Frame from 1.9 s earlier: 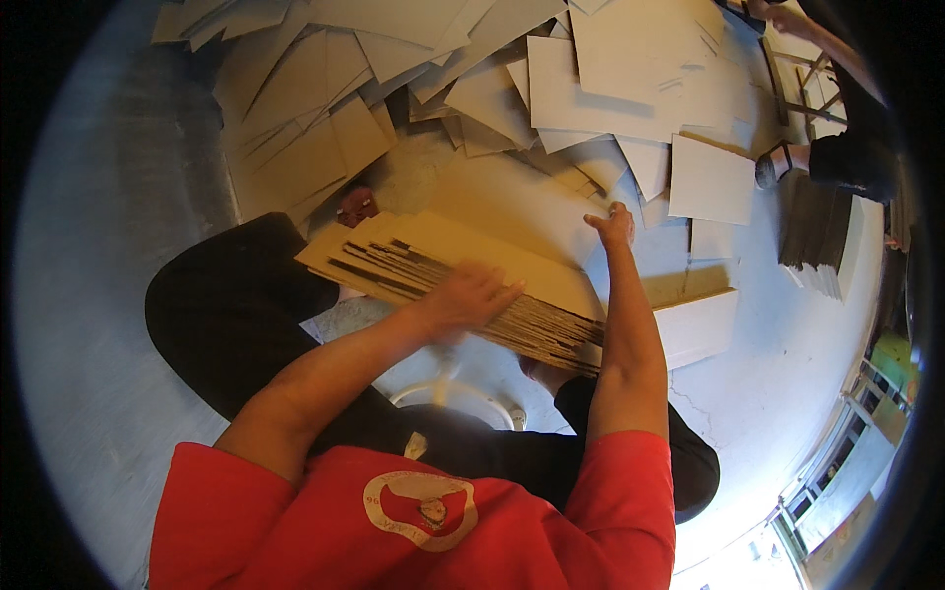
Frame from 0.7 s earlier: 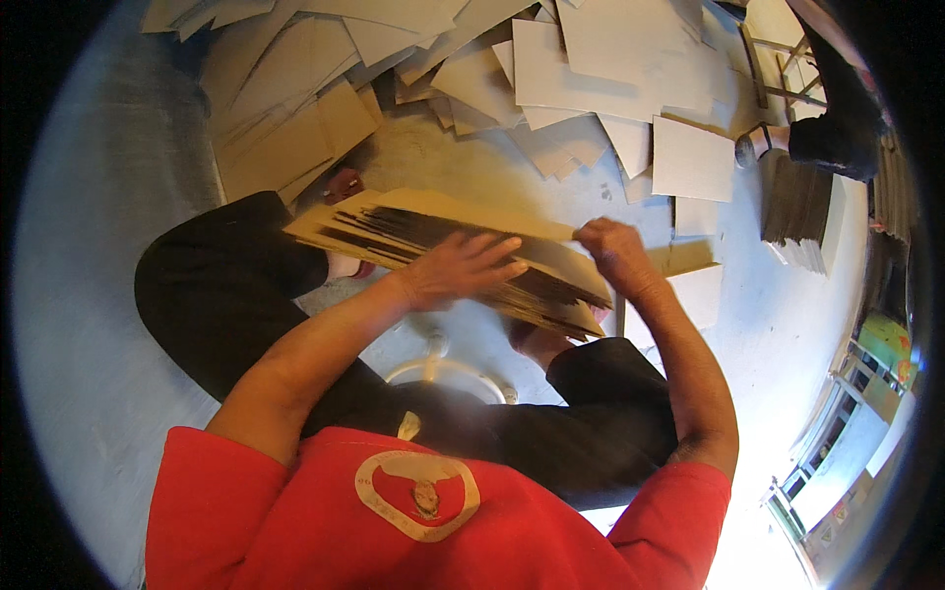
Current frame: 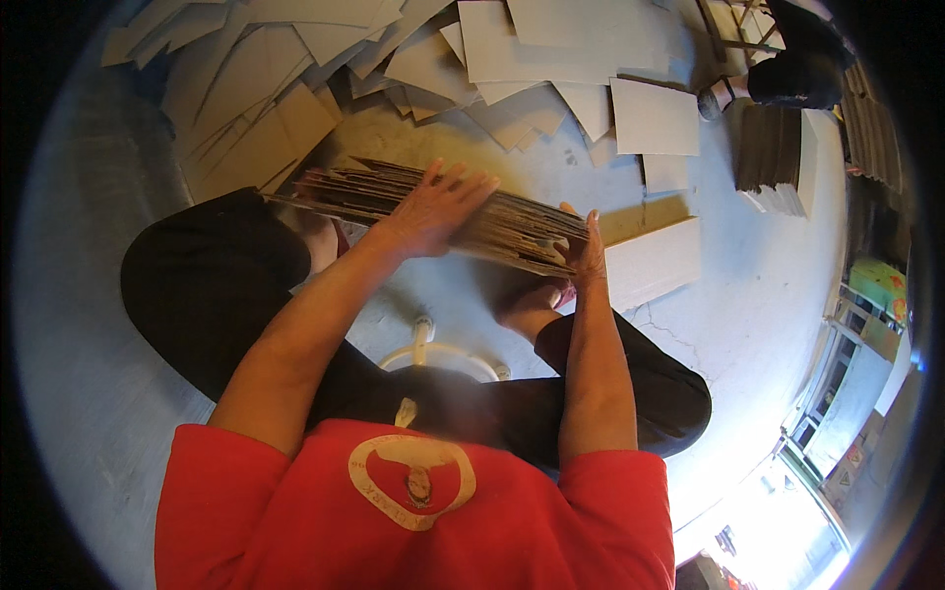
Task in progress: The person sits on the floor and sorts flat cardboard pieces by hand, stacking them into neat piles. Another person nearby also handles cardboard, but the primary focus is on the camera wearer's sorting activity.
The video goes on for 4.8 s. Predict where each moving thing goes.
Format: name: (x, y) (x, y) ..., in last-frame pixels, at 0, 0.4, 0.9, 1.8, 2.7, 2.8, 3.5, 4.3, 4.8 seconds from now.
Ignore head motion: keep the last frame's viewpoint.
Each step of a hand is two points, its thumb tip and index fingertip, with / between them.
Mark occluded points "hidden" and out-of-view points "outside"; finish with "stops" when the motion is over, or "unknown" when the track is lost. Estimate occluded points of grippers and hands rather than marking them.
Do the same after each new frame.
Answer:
thick bundle of cardboard sheets: (436, 215) (436, 219) (416, 214) (466, 163) (476, 170) (475, 169) (511, 57) (528, 155) (516, 153)
left hand: (446, 237)/(493, 179) (437, 238)/(485, 186) (430, 231)/(460, 177) (394, 131)/(368, 86) (321, 137)/(335, 133) (333, 149)/(344, 145) (442, 139)/(454, 81) (450, 195)/(447, 106) (466, 203)/(459, 103)
right hand: (609, 216)/(582, 209) (582, 212)/(554, 206) (473, 250)/(476, 176) (522, 212)/(523, 138) (510, 207)/(499, 134) (510, 204)/(498, 133) (556, 184)/(586, 99) (577, 235)/(606, 160) (547, 127)/(581, 90)

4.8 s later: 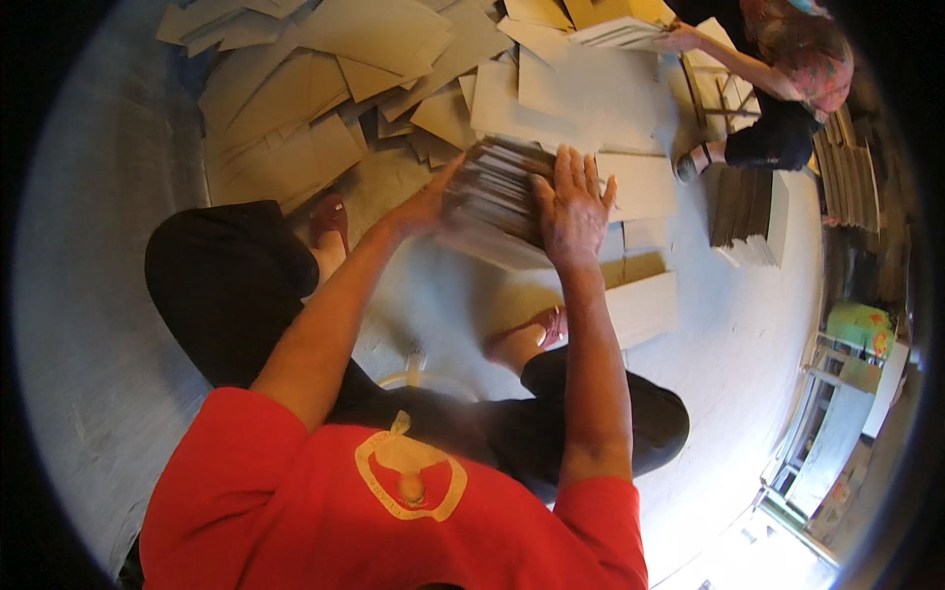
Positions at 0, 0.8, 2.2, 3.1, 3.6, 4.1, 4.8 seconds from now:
thick bundle of cardboard sheets: (514, 199) (523, 204) (459, 238) (483, 243) (499, 273) (481, 253) (475, 266)
left hand: (467, 240)/(469, 155) (460, 238)/(456, 160) (468, 274)/(488, 204) (474, 283)/(478, 200) (460, 297)/(482, 233) (465, 277)/(472, 213) (471, 291)/(483, 250)
right hand: (542, 178)/(570, 150) (589, 166)/(599, 147) (526, 282)/(505, 276) (519, 213)/(559, 203) (555, 261)/(588, 271) (529, 253)/(532, 255) (478, 261)/(488, 245)

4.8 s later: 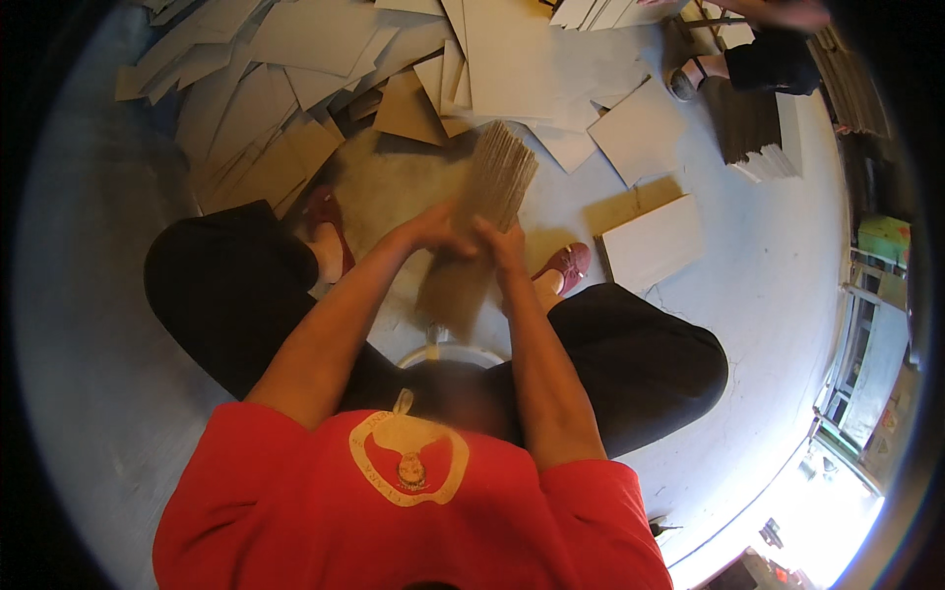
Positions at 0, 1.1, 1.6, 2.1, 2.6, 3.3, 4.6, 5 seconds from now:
thick bundle of cardboard sheets: (477, 224) (501, 195) (526, 179) (520, 207) (510, 203) (513, 228) (504, 263) (508, 211)
left hand: (475, 251)/(483, 206) (482, 188)/(485, 173) (481, 169)/(483, 159) (484, 174)/(486, 161) (510, 193)/(500, 156) (526, 218)/(522, 177) (478, 198)/(496, 191) (474, 196)/(483, 192)
right hand: (479, 219)/(489, 200) (553, 197)/(520, 190) (564, 192)/(549, 180) (572, 206)/(544, 188) (535, 192)/(538, 168) (542, 204)/(526, 191) (574, 215)/(558, 230) (555, 223)/(543, 233)

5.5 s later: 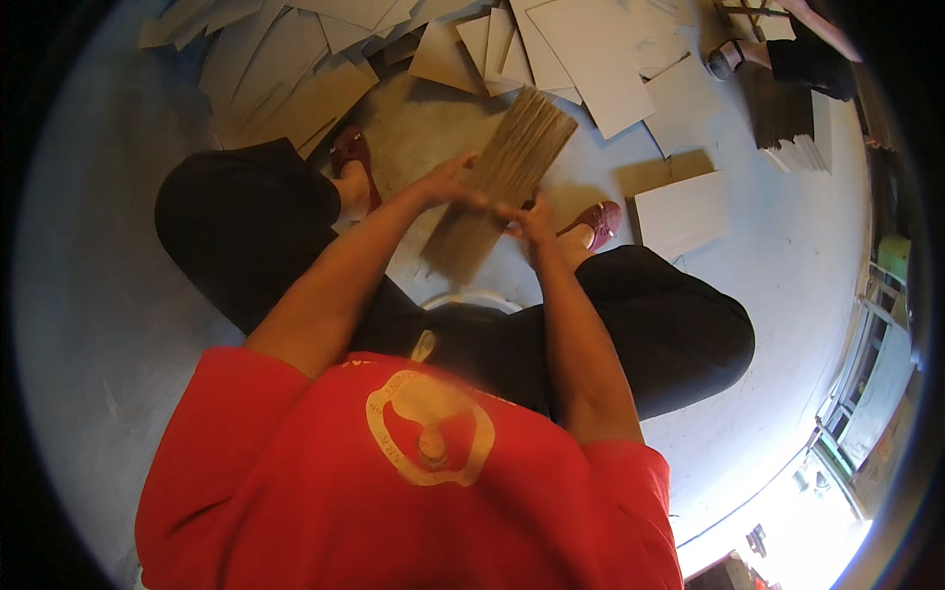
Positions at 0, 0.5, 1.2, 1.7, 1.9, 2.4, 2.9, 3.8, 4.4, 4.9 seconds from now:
thick bundle of cardboard sheets: (499, 184) (500, 181) (601, 101) (813, 186) (794, 194) (721, 195) (705, 204) (696, 210) (715, 214) (720, 233)
neat stack of cardboard sheets: (679, 214) (679, 214) (679, 214) (679, 214) (679, 214) hidden hidden hidden (684, 258) (687, 277)
left hand: (486, 197)/(487, 158) (490, 200)/(497, 166) (574, 121)/(573, 70) (836, 153)/(859, 159) (788, 196)/(820, 208) (705, 214)/(728, 209) (703, 227)/(719, 218) (693, 163)/(670, 147) (684, 201)/(669, 197) (665, 241)/(656, 208)
right hand: (505, 198)/(519, 184) (501, 194)/(511, 184) (603, 136)/(604, 115) (851, 220)/(847, 188) (796, 230)/(795, 206) (720, 233)/(719, 211) (705, 238)/(701, 220) (708, 260)/(688, 249) (709, 253)/(695, 237) (695, 282)/(684, 270)

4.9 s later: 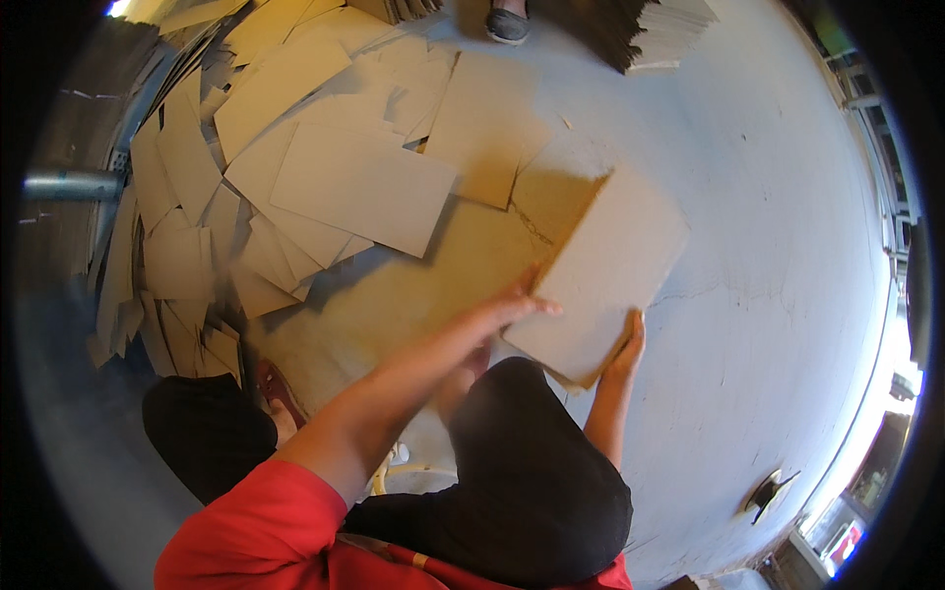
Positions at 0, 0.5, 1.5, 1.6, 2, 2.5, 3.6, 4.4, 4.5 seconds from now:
thick bundle of cardboard sheets: (598, 276) (617, 308) stops
neat stack of cardboard sheets: (576, 369) (584, 292) stops
left hand: (557, 313)/(542, 266) (496, 372)/(503, 317) (301, 438)/(316, 400) (301, 436)/(317, 399) (302, 434)/(315, 401) (301, 432)/(314, 400) (299, 430)/(310, 395) (333, 297)/(342, 292) (335, 295)/(345, 290)
right hand: (637, 314)/(623, 302) (668, 360)/(666, 350) unknown

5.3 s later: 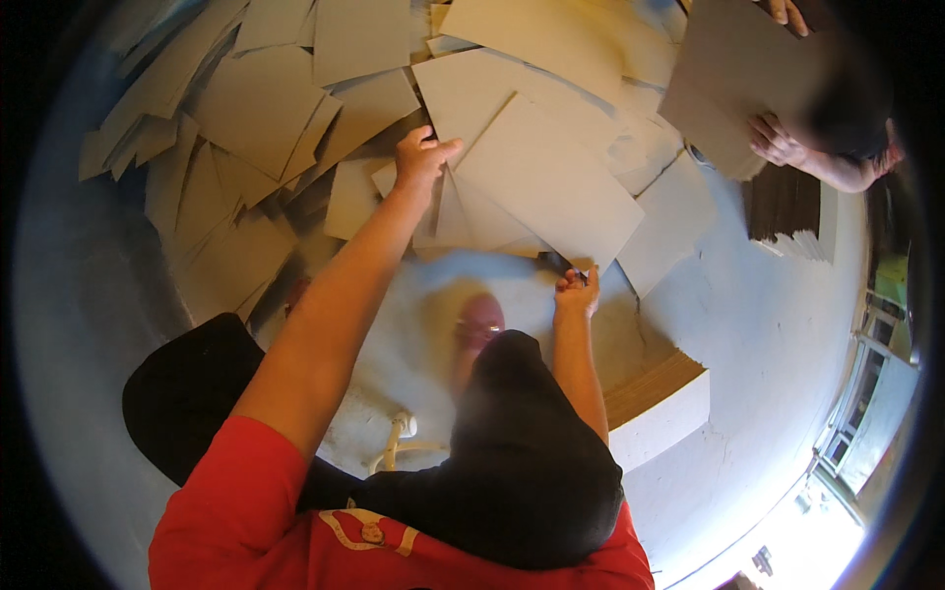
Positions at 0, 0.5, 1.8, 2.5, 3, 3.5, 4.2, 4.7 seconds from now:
flat cardboard sheet: (465, 118) (415, 135) (536, 210) (517, 246) (515, 256) (434, 294) (379, 330) (370, 344)
flat cardboard sheet: (549, 180) (551, 196) (596, 254) (555, 245) (556, 260) (468, 290) (424, 304) (408, 330)
left hand: (461, 141)/(437, 131) (358, 125)/(357, 126) (536, 163)/(522, 158) (500, 216)/(515, 175) (442, 253)/(449, 239) (436, 282)/(452, 264) (404, 297)/(415, 287) (429, 307)/(429, 292)
right hand: (599, 267)/(586, 267) (651, 303)/(648, 308) (551, 300)/(545, 303) (547, 280)/(546, 268) (607, 309)/(594, 294) (566, 265)/(535, 256) (525, 255)/(520, 244) (472, 320)/(484, 297)

